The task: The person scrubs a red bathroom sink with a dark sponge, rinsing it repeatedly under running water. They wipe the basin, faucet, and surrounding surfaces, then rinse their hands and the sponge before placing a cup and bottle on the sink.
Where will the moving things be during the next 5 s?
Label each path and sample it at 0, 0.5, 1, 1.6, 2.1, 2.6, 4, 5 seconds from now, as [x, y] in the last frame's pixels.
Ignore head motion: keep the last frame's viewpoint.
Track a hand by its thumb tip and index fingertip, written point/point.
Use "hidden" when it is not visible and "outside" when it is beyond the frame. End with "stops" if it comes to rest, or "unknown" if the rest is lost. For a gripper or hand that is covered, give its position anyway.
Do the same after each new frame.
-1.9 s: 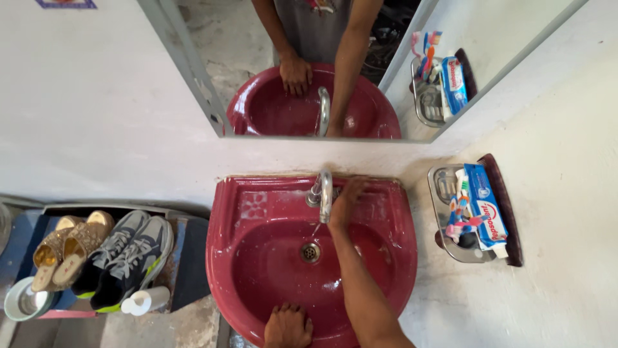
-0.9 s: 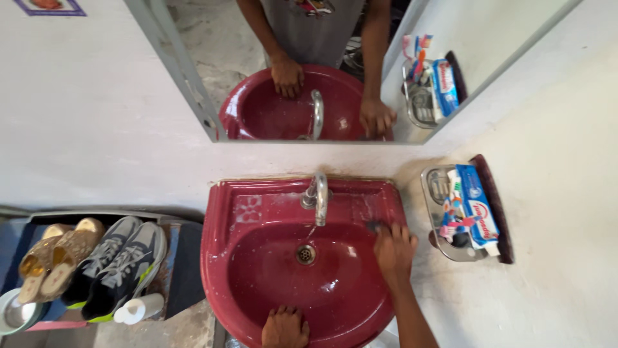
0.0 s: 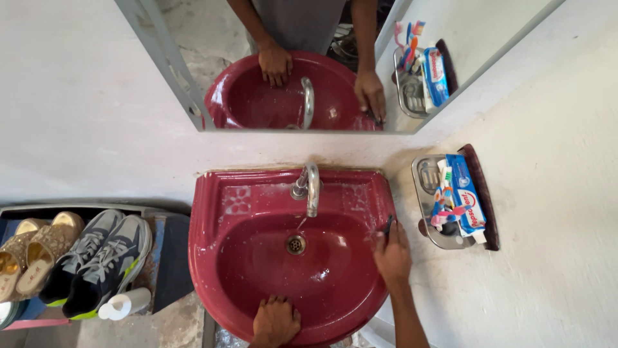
dark scrubbing sponge: [389, 228] [383, 182] [387, 183] [352, 207] [346, 230] [360, 196] [311, 301] hidden
left hand: [294, 309]/[285, 308] [295, 307]/[285, 303] [295, 307]/[286, 304] [291, 306]/[283, 306] [292, 310]/[284, 307] [293, 310]/[285, 307] [266, 274]/[260, 277] [246, 271]/[245, 268]
right hand: [384, 233]/[394, 219] [365, 191]/[379, 179] [371, 190]/[384, 173] [345, 223]/[359, 195] [339, 242]/[334, 228] [343, 205]/[358, 187] [308, 311]/[310, 295] [331, 297]/[326, 272]

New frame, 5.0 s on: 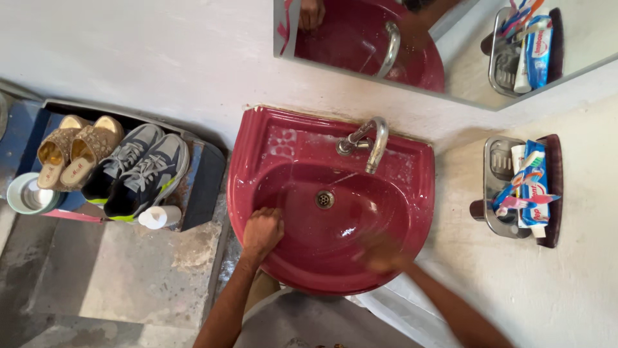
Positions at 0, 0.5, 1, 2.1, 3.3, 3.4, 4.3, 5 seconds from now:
dark scrubbing sponge: hidden hidden hidden hidden [314, 213] [322, 201] [300, 198] [383, 200]
left hand: [279, 219]/[278, 216] [277, 221]/[275, 216] [245, 204]/[229, 192] [231, 199]/[223, 196] stops
right hand: [356, 258]/[352, 234] [279, 260]/[273, 246] [300, 268]/[297, 249] [272, 238]/[265, 225] [326, 223]/[307, 209] [332, 211]/[325, 202] [296, 205]/[300, 192] [395, 195]/[383, 196]

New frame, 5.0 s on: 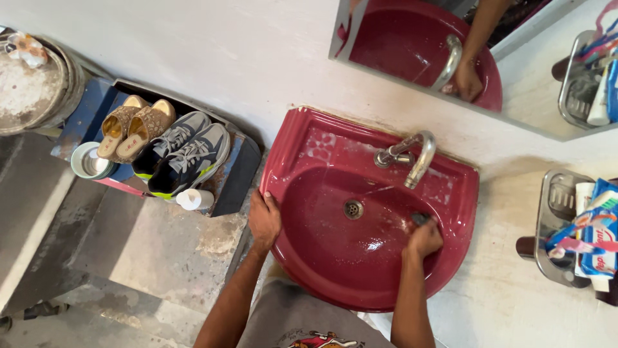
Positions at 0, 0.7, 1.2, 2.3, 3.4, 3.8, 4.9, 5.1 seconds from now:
dark scrubbing sponge: [419, 219] [392, 219] [369, 223] [338, 173] [301, 186] [300, 197] [328, 194] [398, 212]
left hand: [267, 192]/[259, 188] [270, 195]/[261, 190] [368, 228]/[370, 218] [321, 215]/[326, 213] [289, 200]/[291, 182] [286, 195]/[288, 182] stops
right hand: [433, 217]/[419, 215] [390, 210]/[395, 208] [374, 220]/[370, 223] [339, 175]/[344, 173] [298, 186]/[301, 182] [306, 190]/[307, 187] [324, 192]/[326, 189] [394, 211]/[397, 213]

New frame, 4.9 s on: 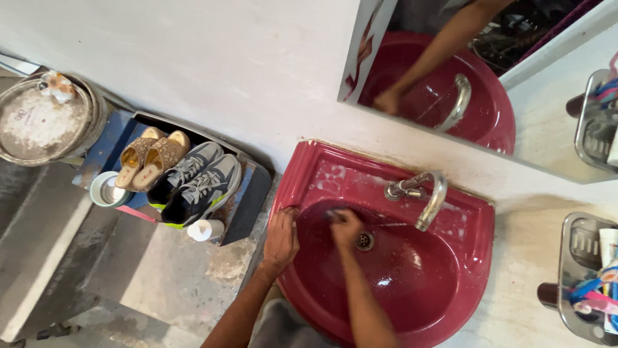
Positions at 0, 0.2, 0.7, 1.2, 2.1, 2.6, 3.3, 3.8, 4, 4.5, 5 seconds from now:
dark scrubbing sponge: [337, 217] [409, 234] [411, 240] [390, 229] [379, 228] [351, 262] [365, 229] [363, 225] [358, 221] [359, 227] [331, 254]
right hand: [333, 214]/[335, 211] [406, 234]/[408, 236] [376, 220]/[380, 218] [389, 221]/[395, 225] [372, 213]/[378, 216] [353, 270]/[345, 256] [379, 241]/[371, 236] [360, 236]/[362, 228] [359, 225]/[362, 219] [361, 231]/[364, 227] [336, 257]/[333, 251]

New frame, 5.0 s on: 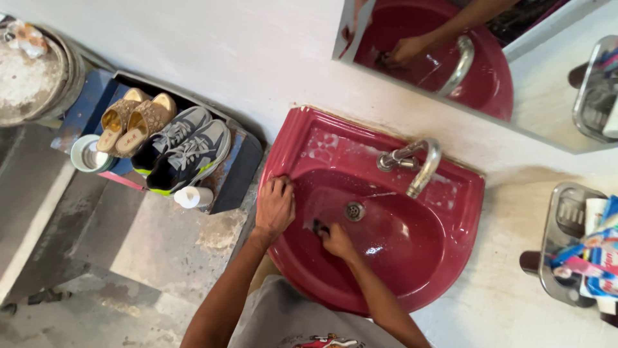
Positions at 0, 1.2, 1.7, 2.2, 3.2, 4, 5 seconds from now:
dark scrubbing sponge: [320, 228] [335, 303] stops
left hand: [292, 198]/[292, 185] [394, 202]/[395, 218] [383, 201]/[384, 189] [365, 201]/[380, 212] [410, 158]/[433, 162] [359, 202]/[376, 211] [447, 119]/[472, 119]
right hand: [324, 233]/[321, 228] [393, 205]/[380, 216] [400, 188]/[377, 192] [403, 222]/[393, 218] [475, 170]/[448, 168] [392, 218]/[385, 210] [474, 132]/[454, 115]

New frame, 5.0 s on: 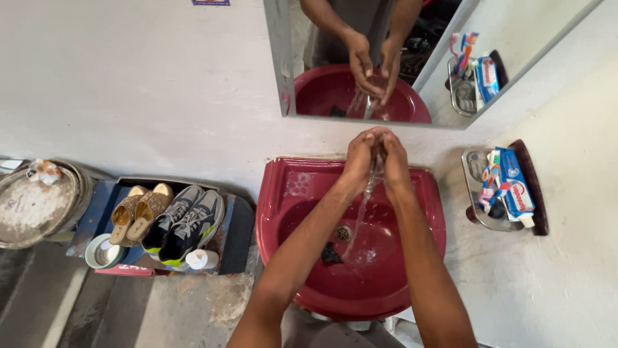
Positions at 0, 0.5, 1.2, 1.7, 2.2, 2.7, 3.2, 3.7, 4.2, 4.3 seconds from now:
dark scrubbing sponge: [331, 254] [336, 250] [358, 157] [346, 182] [350, 178] [356, 200] [323, 262] stops
left hand: [370, 136]/[386, 132] [342, 253]/[338, 235] [353, 168]/[357, 152] [341, 182]/[343, 176] [342, 175]/[344, 164] [347, 200]/[351, 193] [353, 229]/[354, 232] [363, 191]/[368, 200] [369, 147]/[372, 144] [348, 184]/[356, 191]
right hand: [389, 139]/[376, 133] [370, 204]/[368, 202] [379, 193]/[376, 189] [377, 187]/[373, 184] [383, 202]/[380, 198] [364, 219]/[356, 221] [361, 224]/[360, 224] [403, 148]/[390, 145] [358, 209]/[358, 211] [368, 211]/[367, 212]

